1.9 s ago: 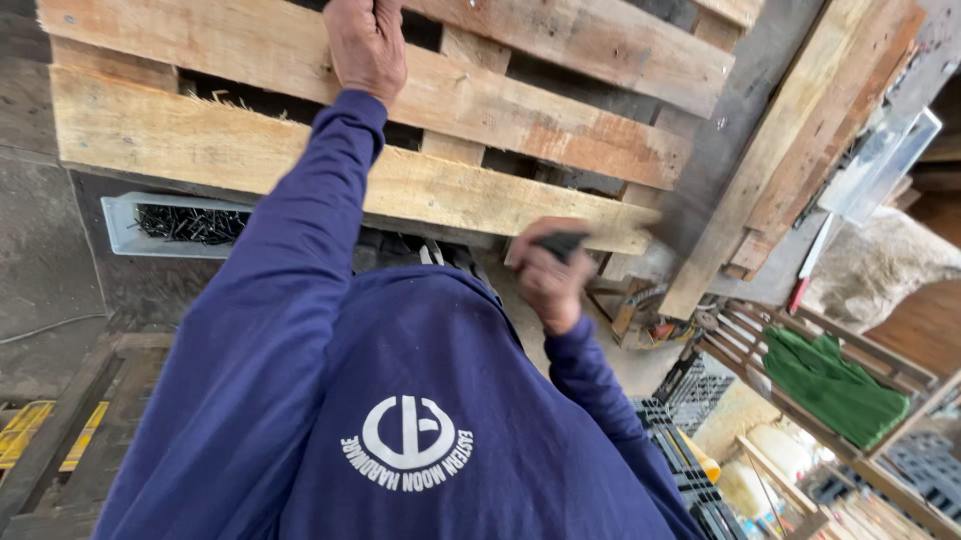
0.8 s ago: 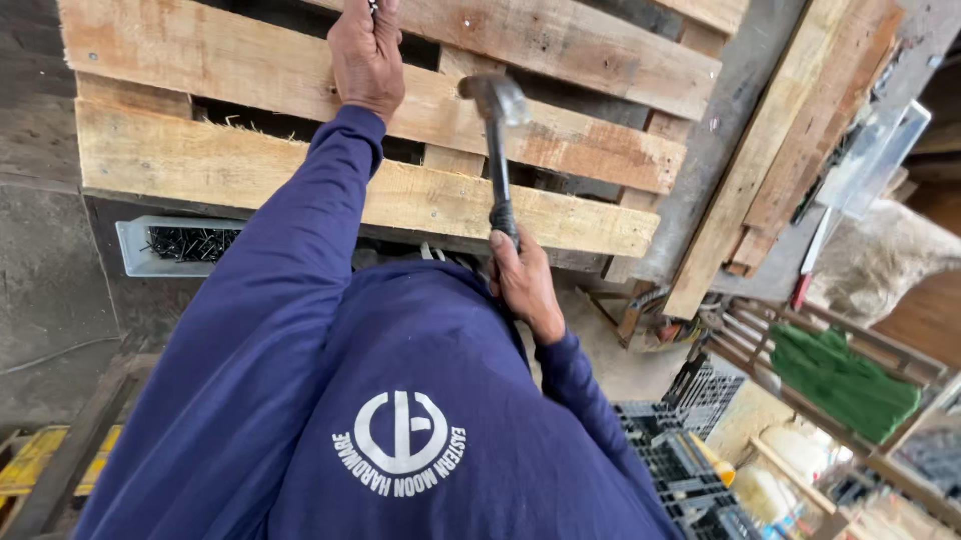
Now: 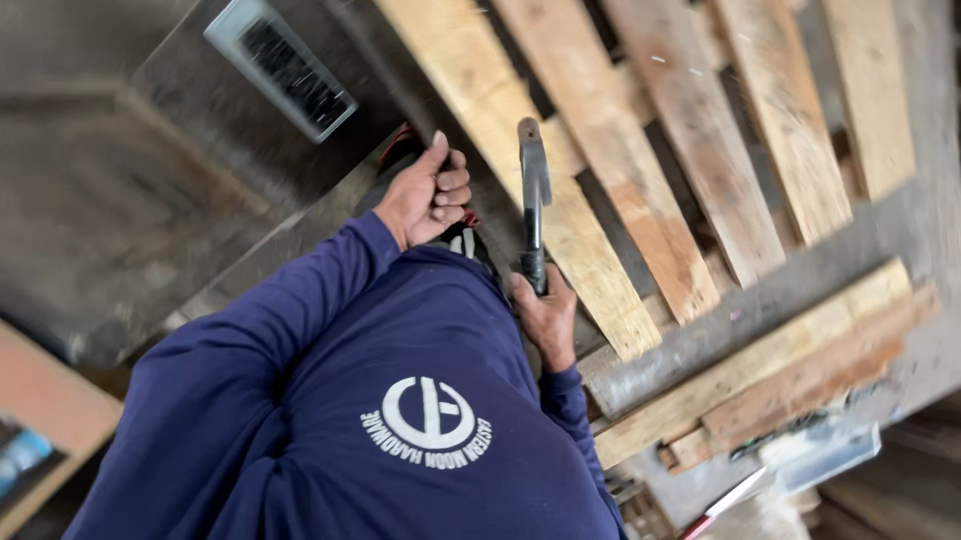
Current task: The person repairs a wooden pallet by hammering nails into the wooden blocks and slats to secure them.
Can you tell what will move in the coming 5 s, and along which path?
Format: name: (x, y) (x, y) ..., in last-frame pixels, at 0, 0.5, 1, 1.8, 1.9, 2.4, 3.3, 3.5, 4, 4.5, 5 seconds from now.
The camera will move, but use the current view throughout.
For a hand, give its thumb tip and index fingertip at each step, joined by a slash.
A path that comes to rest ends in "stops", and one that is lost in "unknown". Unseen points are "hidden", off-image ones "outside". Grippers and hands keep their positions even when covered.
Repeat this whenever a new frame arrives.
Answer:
claw hammer with black handle: (533, 218) (265, 167) (230, 46) (303, 13) stops
wooden pallet: (676, 120) (676, 120) (676, 120) (676, 120) (676, 120) (569, 121) (599, 143) (609, 141) (606, 137) (619, 128) (618, 196)
left hand: (439, 135)/(453, 164) (222, 127)/(236, 129) (235, 144)/(230, 151) (378, 115)/(382, 98) (427, 139)/(424, 115) (479, 135)/(478, 118) (500, 141)/(504, 112) (505, 141)/(511, 114) (505, 136)/(511, 112) (512, 124)/(518, 105) (454, 162)/(461, 134)
right hand: (513, 277)/(524, 274) (274, 214)/(294, 214) (234, 79)/(254, 72) (368, 93)/(373, 74) (416, 131)/(426, 117) (533, 235)/(514, 222) (560, 240)/(553, 217) (562, 242)/(552, 215) (564, 241)/(548, 213) (572, 237)/(554, 207) (526, 280)/(511, 256)

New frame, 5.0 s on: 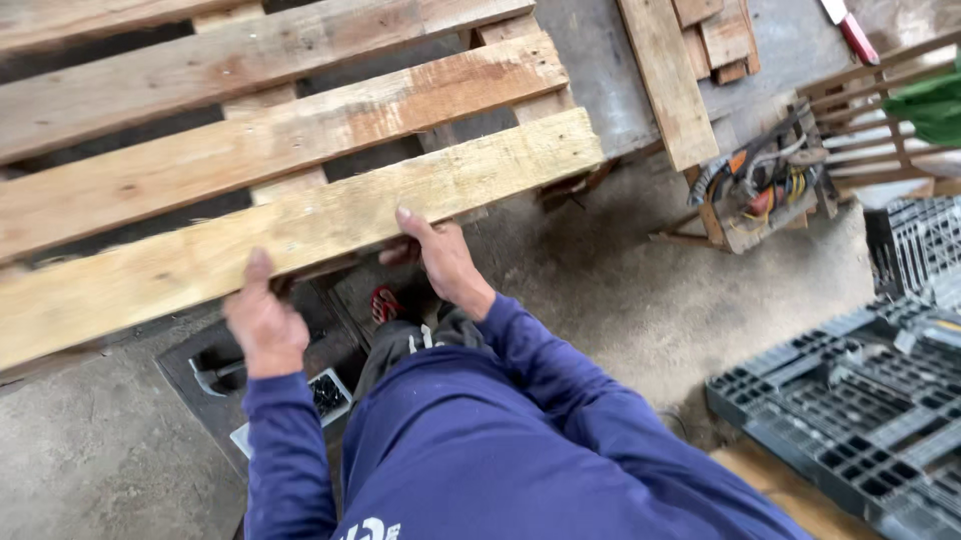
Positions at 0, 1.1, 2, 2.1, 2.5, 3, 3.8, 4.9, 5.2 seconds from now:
wooden pallet: (263, 98) (350, 11) (301, 75) (296, 88) (314, 102) (302, 161) (322, 166) (298, 178) (309, 180)
left hand: (266, 265)/(257, 253) (140, 130)/(64, 140) (151, 287)/(47, 296) (158, 295)/(69, 294) (165, 314)/(96, 309) (167, 307)/(102, 298) (186, 346)/(130, 339) (278, 283)/(256, 260) (287, 292)/(271, 269)
right hand: (404, 210)/(389, 223) (249, 30)/outside outside/(278, 2) outside/(286, 48) (339, 192)/(343, 144) (309, 247)/(314, 161) (329, 294)/(335, 228) (317, 269)/(312, 226) (308, 310)/(294, 282)

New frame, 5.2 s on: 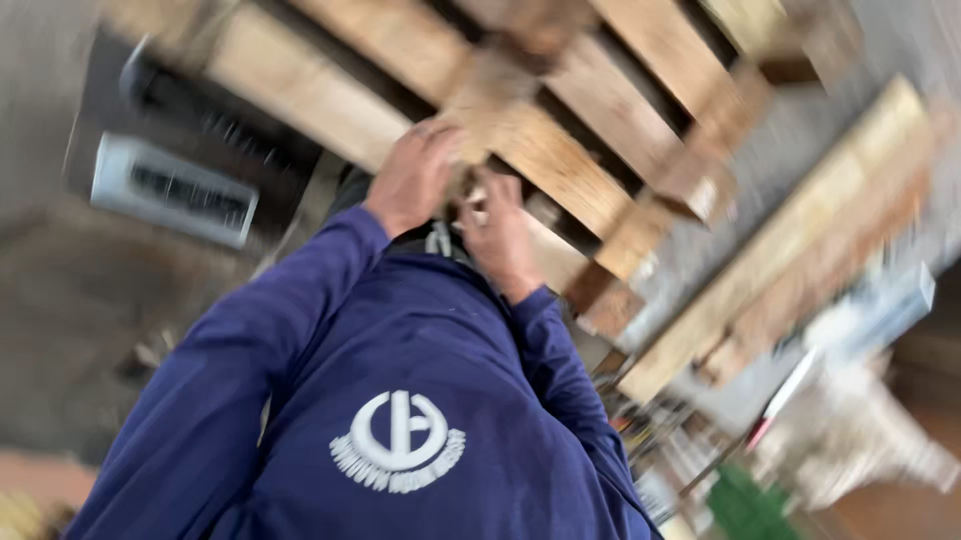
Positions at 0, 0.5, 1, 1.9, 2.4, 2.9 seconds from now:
claw hammer with black handle: (203, 117) (203, 117) (187, 186) (478, 177) (597, 230) (544, 213)
left hand: (454, 161)/(466, 128) (222, 239)/(212, 228) (193, 244)/(190, 235) unknown
right hand: (459, 200)/(472, 164) (234, 280)/(230, 272) (218, 231)/(213, 201) (428, 258)/(444, 243) (526, 262)/(506, 249) (480, 227)/(474, 235)

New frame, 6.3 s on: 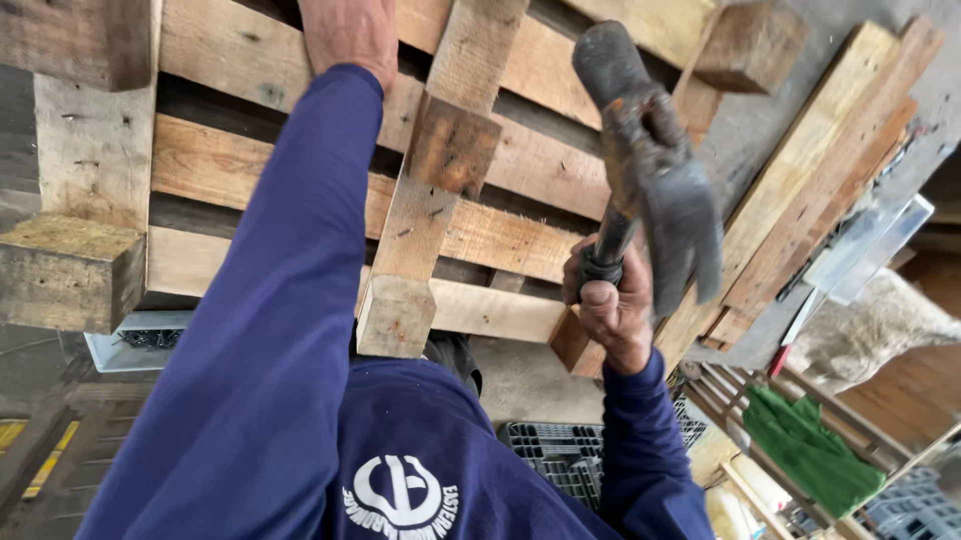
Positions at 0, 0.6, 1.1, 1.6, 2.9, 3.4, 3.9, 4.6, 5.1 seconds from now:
claw hammer with black handle: (623, 210) (599, 107) (557, 116) (609, 79) (586, 86) outside outside outside outside
right hand: (593, 284)/(577, 252) (566, 149)/(553, 154) (562, 158)/(543, 184) (593, 162)/(556, 183) (565, 142)/(559, 155) (369, 106)/(378, 115) outside outside outside

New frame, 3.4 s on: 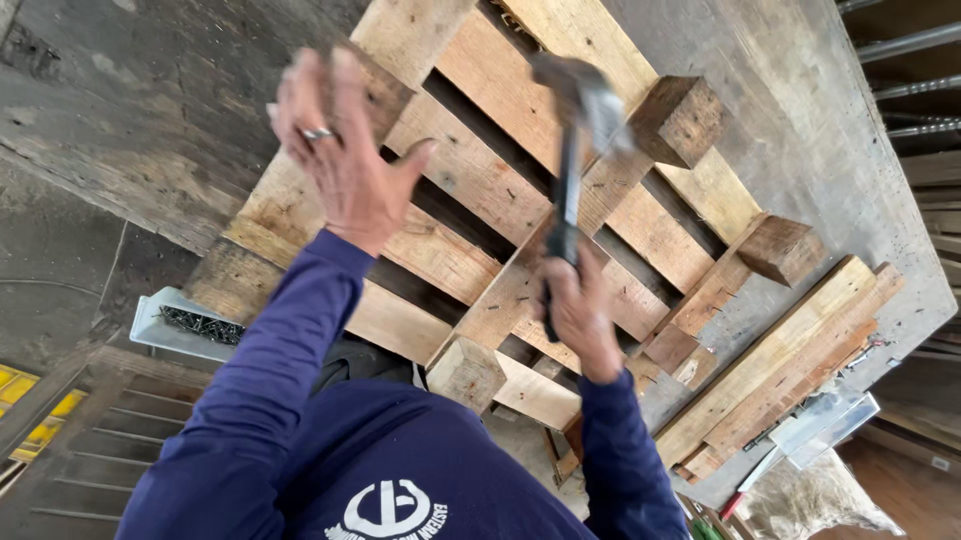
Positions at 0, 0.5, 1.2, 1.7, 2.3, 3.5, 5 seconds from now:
claw hammer with black handle: (569, 180) outside (473, 42) outside (437, 71) (426, 77) (353, 198)
left hand: (441, 142)/(360, 61) (393, 118)/(307, 28) (394, 116)/(306, 23) (398, 115)/(314, 29) (397, 116)/(311, 29) (388, 97)/(296, 12) (169, 194)/(197, 204)
right hand: (552, 259)/(544, 257) (493, 89)/(504, 91) (472, 105)/(485, 122) (461, 71)/(478, 73) (462, 91)/(452, 127) (435, 131)/(438, 151) (371, 240)/(394, 244)

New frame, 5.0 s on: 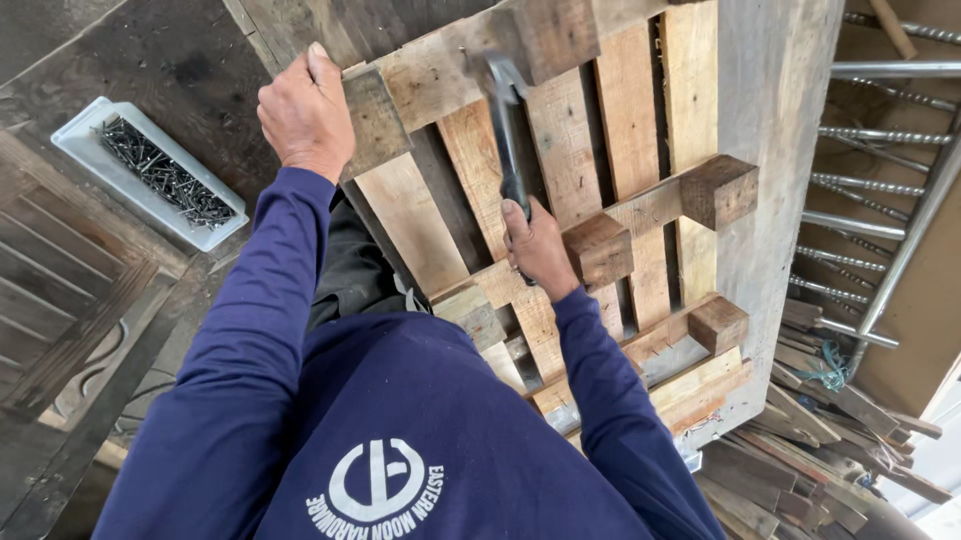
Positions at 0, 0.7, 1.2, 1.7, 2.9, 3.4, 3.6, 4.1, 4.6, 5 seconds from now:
claw hammer with black handle: (508, 153) (576, 82) (527, 158) (473, 157) (567, 357) (539, 314) (548, 319) (551, 321) (547, 316) (553, 296)
wooden pallet: (578, 233) (578, 233) (578, 233) (578, 233) (578, 233) (578, 233) (578, 233) (578, 233) (570, 229) (585, 201)
left hand: (313, 45)/(321, 67) (306, 29)/(311, 57) (308, 34)/(316, 58) (290, 29)/(298, 54) (509, 316)/(521, 287) outside outside (514, 434)/(552, 396) (478, 312)/(545, 294) (478, 296)/(545, 282)
right hand: (515, 203)/(514, 211) (545, 190)/(534, 175) (503, 208)/(497, 213) (472, 217)/(471, 216) (523, 370)/(517, 370) (503, 325)/(509, 330) (509, 332)/(514, 333) (513, 330)/(513, 331) (510, 321)/(512, 330) (494, 304)/(518, 312)

